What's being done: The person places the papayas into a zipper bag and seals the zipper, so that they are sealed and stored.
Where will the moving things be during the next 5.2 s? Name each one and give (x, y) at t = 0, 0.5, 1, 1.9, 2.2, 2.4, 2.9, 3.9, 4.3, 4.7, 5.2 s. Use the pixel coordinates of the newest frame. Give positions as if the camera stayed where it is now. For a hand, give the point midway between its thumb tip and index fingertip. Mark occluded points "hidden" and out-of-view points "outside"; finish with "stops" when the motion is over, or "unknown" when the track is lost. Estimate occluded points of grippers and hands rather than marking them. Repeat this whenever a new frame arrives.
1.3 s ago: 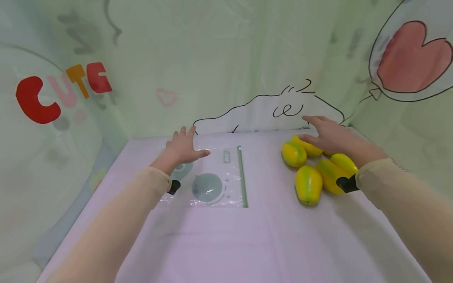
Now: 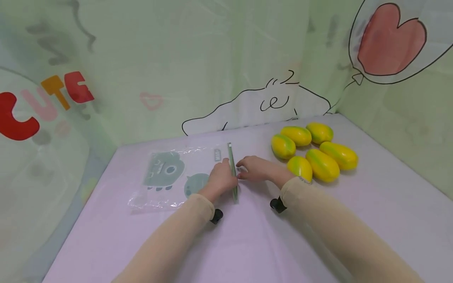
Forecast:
yellow-green papaya: (339, 156) (339, 156) (339, 156) (339, 156) (339, 156) (339, 156) (339, 155) (266, 149) (236, 165) (227, 164) (218, 163)

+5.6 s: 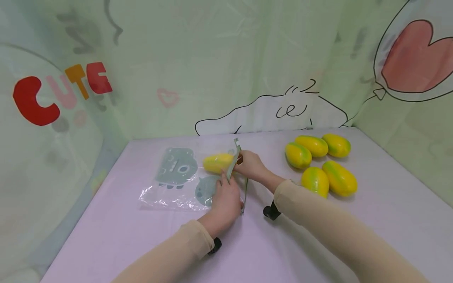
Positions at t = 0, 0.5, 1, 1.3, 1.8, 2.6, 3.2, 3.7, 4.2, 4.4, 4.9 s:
yellow-green papaya: (219, 164) (206, 165) stops
yellow-green papaya: (340, 178) (340, 178) (340, 178) (340, 178) (341, 180) (354, 169) (306, 148) (249, 170) (236, 165) (234, 164) (222, 162)
right hand: (243, 164) (236, 165) (282, 154) (333, 148) (353, 174) (371, 166) (320, 147) (263, 166) (253, 163) (251, 161) (248, 161)

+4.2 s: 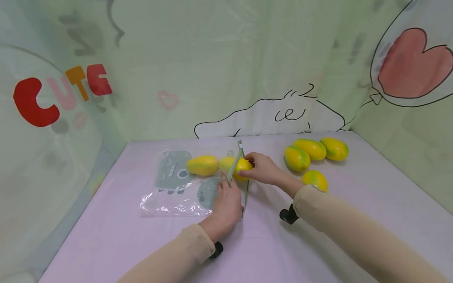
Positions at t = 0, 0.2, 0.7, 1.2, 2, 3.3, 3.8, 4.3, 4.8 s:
yellow-green papaya: (236, 167) (234, 167) (224, 165) (218, 163) stops
yellow-green papaya: (315, 181) (315, 181) (315, 181) (315, 181) (315, 181) (290, 170) (250, 171) (239, 175) (236, 177)
right hand: (252, 165) (250, 164) (247, 163) (252, 165) (318, 153) (303, 159) (268, 163) (254, 170) (255, 173)

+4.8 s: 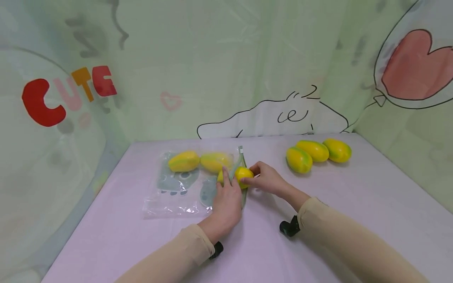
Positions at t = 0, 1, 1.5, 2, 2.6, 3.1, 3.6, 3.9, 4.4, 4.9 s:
yellow-green papaya: (236, 178) (217, 176) (205, 179) (198, 171) stops
yellow-green papaya: (338, 151) (338, 151) (338, 151) (338, 151) (338, 151) (338, 151) (336, 148) (341, 146) (320, 123) (262, 154)
left hand: (245, 188) (244, 187) (247, 185) (242, 195) (237, 194) stops
right hand: (256, 174) (241, 173) (238, 175) (274, 165) (338, 132) (350, 137) (353, 145) (358, 142) (338, 123) (278, 152)

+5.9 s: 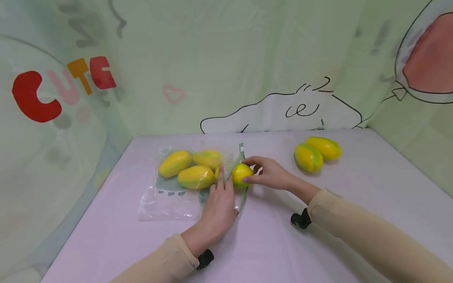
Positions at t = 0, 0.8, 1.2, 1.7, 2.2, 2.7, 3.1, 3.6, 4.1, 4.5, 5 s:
yellow-green papaya: (235, 175) (221, 176) (224, 181) (212, 186) stops
yellow-green papaya: (309, 157) (309, 157) (309, 157) (309, 157) (309, 157) (307, 159) (307, 157) (306, 156) (307, 158) (311, 157) (288, 159)
right hand: (253, 171) (244, 173) (247, 175) (256, 172) (311, 142) (321, 153) (318, 157) (318, 158) (319, 157) (324, 155) (304, 156)

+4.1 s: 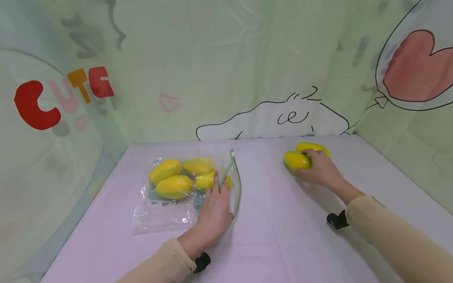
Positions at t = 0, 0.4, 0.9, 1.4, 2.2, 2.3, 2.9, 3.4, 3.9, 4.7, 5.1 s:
yellow-green papaya: (298, 161) (302, 160) (280, 163) (254, 172) (244, 176) (244, 177) (239, 182) (230, 191) (229, 200) stops
right hand: (310, 161) (314, 159) (296, 160) (270, 169) (257, 175) (257, 177) (250, 180) (241, 188) (241, 199) (245, 199) (282, 168)

